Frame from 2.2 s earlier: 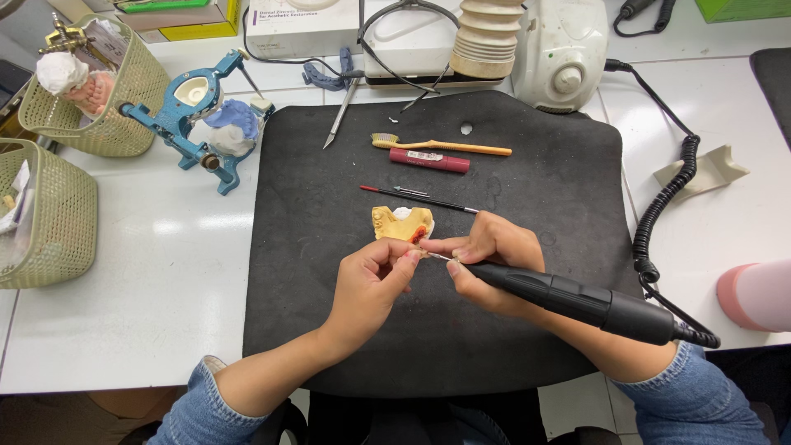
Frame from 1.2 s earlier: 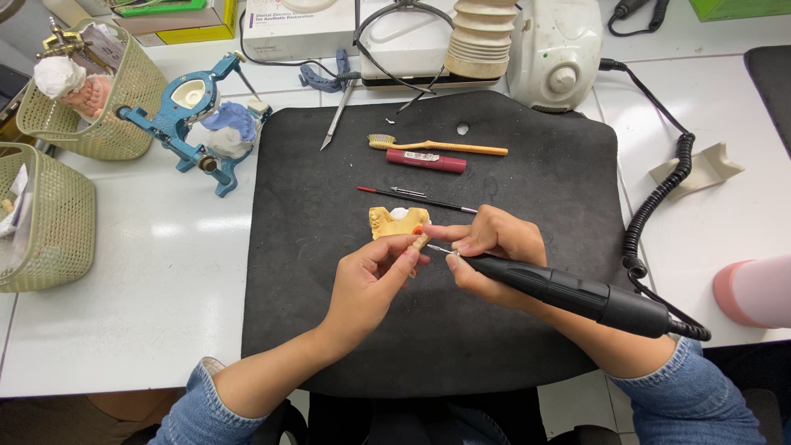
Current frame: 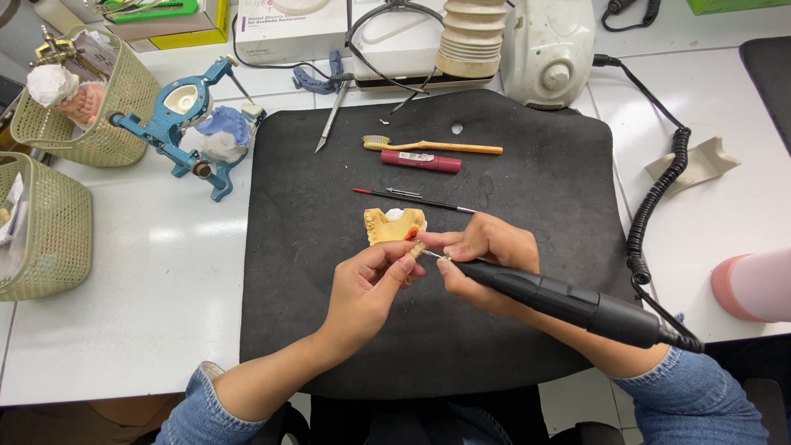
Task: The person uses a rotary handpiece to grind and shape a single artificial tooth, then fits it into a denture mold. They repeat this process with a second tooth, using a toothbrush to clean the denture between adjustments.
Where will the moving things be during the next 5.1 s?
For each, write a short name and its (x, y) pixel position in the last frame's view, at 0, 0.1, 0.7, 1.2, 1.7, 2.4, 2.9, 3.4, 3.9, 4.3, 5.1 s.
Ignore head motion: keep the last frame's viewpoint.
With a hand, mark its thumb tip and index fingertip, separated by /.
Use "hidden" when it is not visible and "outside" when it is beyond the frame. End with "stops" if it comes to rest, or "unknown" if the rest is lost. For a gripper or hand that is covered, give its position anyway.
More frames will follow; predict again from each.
black rotary handpiece: (560, 299) (551, 312) (552, 307) (558, 298) (583, 256) (577, 260) (580, 251) (591, 259) (591, 261) (589, 259) (582, 250)
ivory artificial teeth piece: (417, 250) (415, 249) (416, 249) (416, 250) (404, 239) (406, 305) (428, 365) (414, 235) (416, 239) (416, 239) (408, 244)
left hand: (408, 260)/(419, 248) (407, 259)/(419, 247) (407, 259)/(420, 247) (408, 259)/(420, 249) (391, 250)/(397, 236) (398, 317)/(406, 288) (406, 373)/(412, 358) (406, 256)/(412, 239) (409, 256)/(411, 252) (388, 263)/(410, 253) (406, 270)/(407, 223)
right hand: (441, 261)/(461, 259) (437, 267)/(457, 263) (437, 266)/(456, 263) (437, 262)/(460, 258) (470, 224)/(486, 227) (474, 222)/(492, 224) (482, 220)/(497, 222) (477, 225)/(493, 225) (478, 226)/(494, 228) (478, 224)/(493, 225) (477, 215)/(491, 219)

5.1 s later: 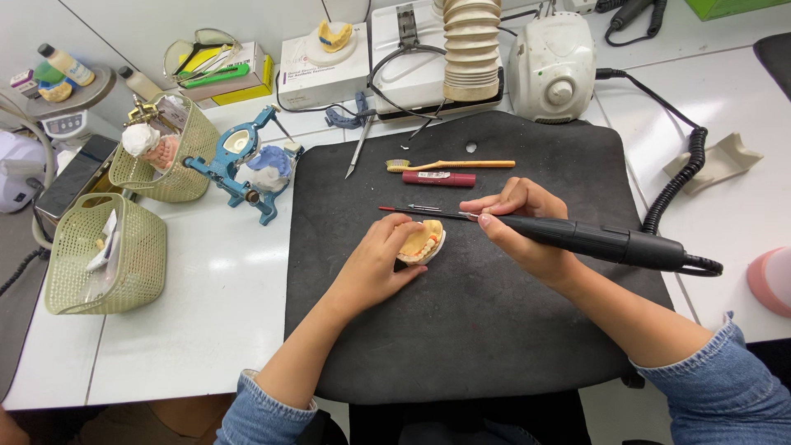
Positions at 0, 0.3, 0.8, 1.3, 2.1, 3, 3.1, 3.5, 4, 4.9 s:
yellow dental cast with white base: (420, 242) (416, 244) (399, 217) (401, 226) (413, 239) (430, 274) (432, 278) (434, 282) (433, 278) (425, 269)
ivory artificial teeth piece: (426, 248) (424, 236) (383, 203) (389, 208) (408, 222) (412, 245) stops
left hand: (426, 273)/(423, 229) (419, 264)/(403, 241) (418, 236)/(387, 194) (396, 250)/(393, 203) (407, 260)/(411, 219) (426, 294)/(417, 238) (427, 298)/(419, 242) (425, 302)/(419, 244) (427, 300)/(420, 241) (429, 293)/(429, 266)

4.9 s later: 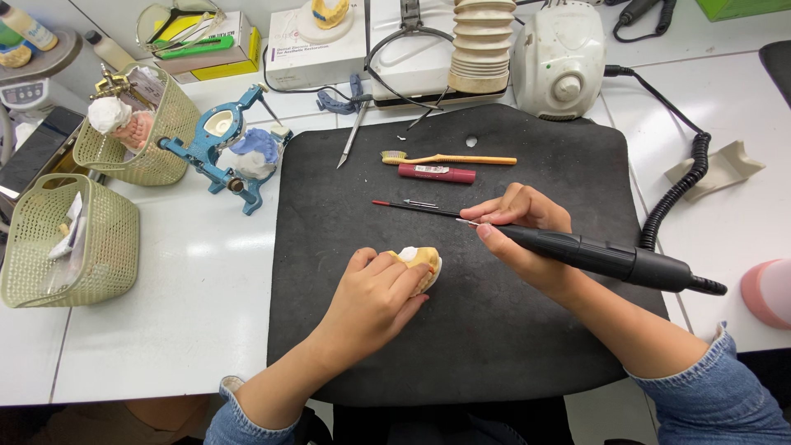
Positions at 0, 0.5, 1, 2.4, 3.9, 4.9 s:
black rotary handpiece: (591, 253) (588, 251) (585, 249) (576, 296) (578, 296) (616, 271)
ivory artificial teeth piece: (405, 250) (401, 249) (387, 241) (403, 252) (391, 217) (355, 185)
left hand: (425, 299)/(426, 271) (390, 260)/(407, 241) (372, 243)/(400, 235) (408, 264)/(416, 246) (390, 232)/(386, 223) (346, 189)/(343, 180)
right hand: (483, 226)/(497, 225) (482, 225)/(495, 223) (481, 221)/(495, 221) (464, 265)/(483, 262) (484, 254)/(492, 254) (523, 235)/(531, 234)

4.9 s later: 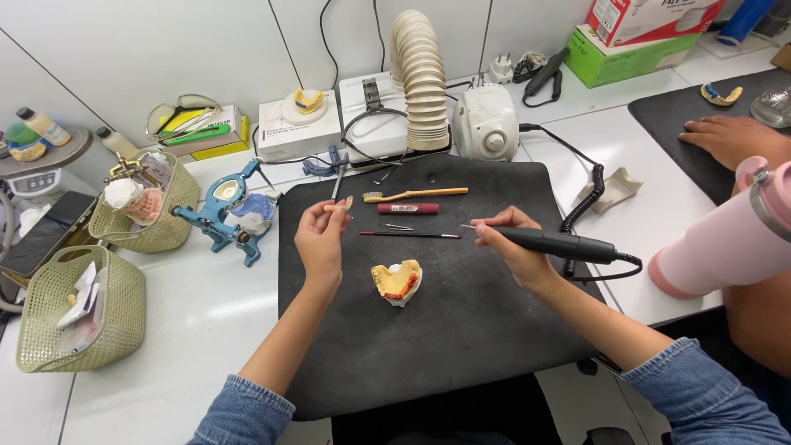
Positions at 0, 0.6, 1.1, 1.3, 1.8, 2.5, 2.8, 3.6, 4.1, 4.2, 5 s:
black rotary handpiece: (551, 242) (515, 238) (513, 250) (513, 258) (509, 266) (509, 266) (509, 269) (515, 258) stops
ivory artificial teeth piece: (346, 204) (390, 209) (397, 216) (401, 217) (399, 221) stops
left hand: (339, 207)/(335, 201) (388, 217)/(383, 202) (395, 230)/(392, 220) (398, 231)/(395, 224) stops
right hand: (482, 226)/(487, 225) (428, 207)/(431, 207) (424, 234)/(434, 231) (419, 238)/(429, 234) (416, 241)/(427, 236) (417, 241)/(428, 236) stops

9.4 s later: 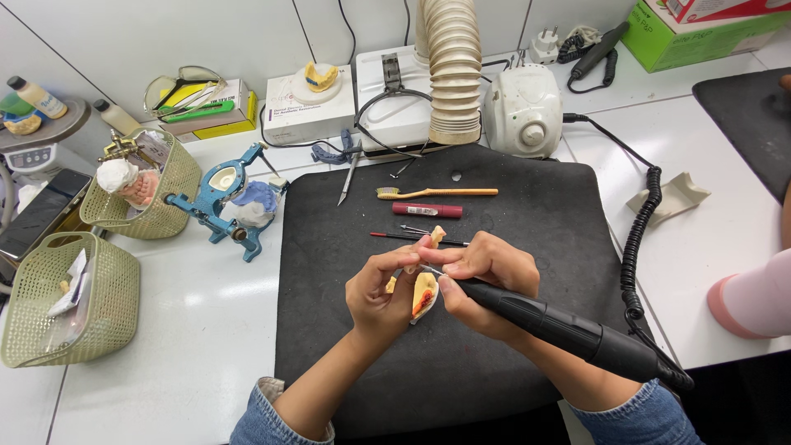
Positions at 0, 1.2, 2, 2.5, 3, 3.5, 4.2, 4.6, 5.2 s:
black rotary handpiece: (559, 326) (552, 323) (567, 279) (581, 252) (580, 244) (569, 253) stops
ivory artificial teeth piece: (418, 257) (416, 255) (414, 248) (402, 236) (407, 308) (418, 306) (421, 301) (417, 309) (417, 309)
left hand: (419, 264)/(416, 258) (418, 262)/(415, 256) (413, 253)/(409, 243) (395, 241)/(404, 234) (414, 320)/(414, 306) (426, 320)/(422, 307) (420, 322)/(423, 305) (433, 344)/(429, 314) outside
right hand: (443, 278)/(456, 279) (437, 274)/(452, 276) (461, 252)/(470, 258) (491, 214)/(500, 217) (486, 201)/(496, 206) (472, 214)/(482, 220) stops

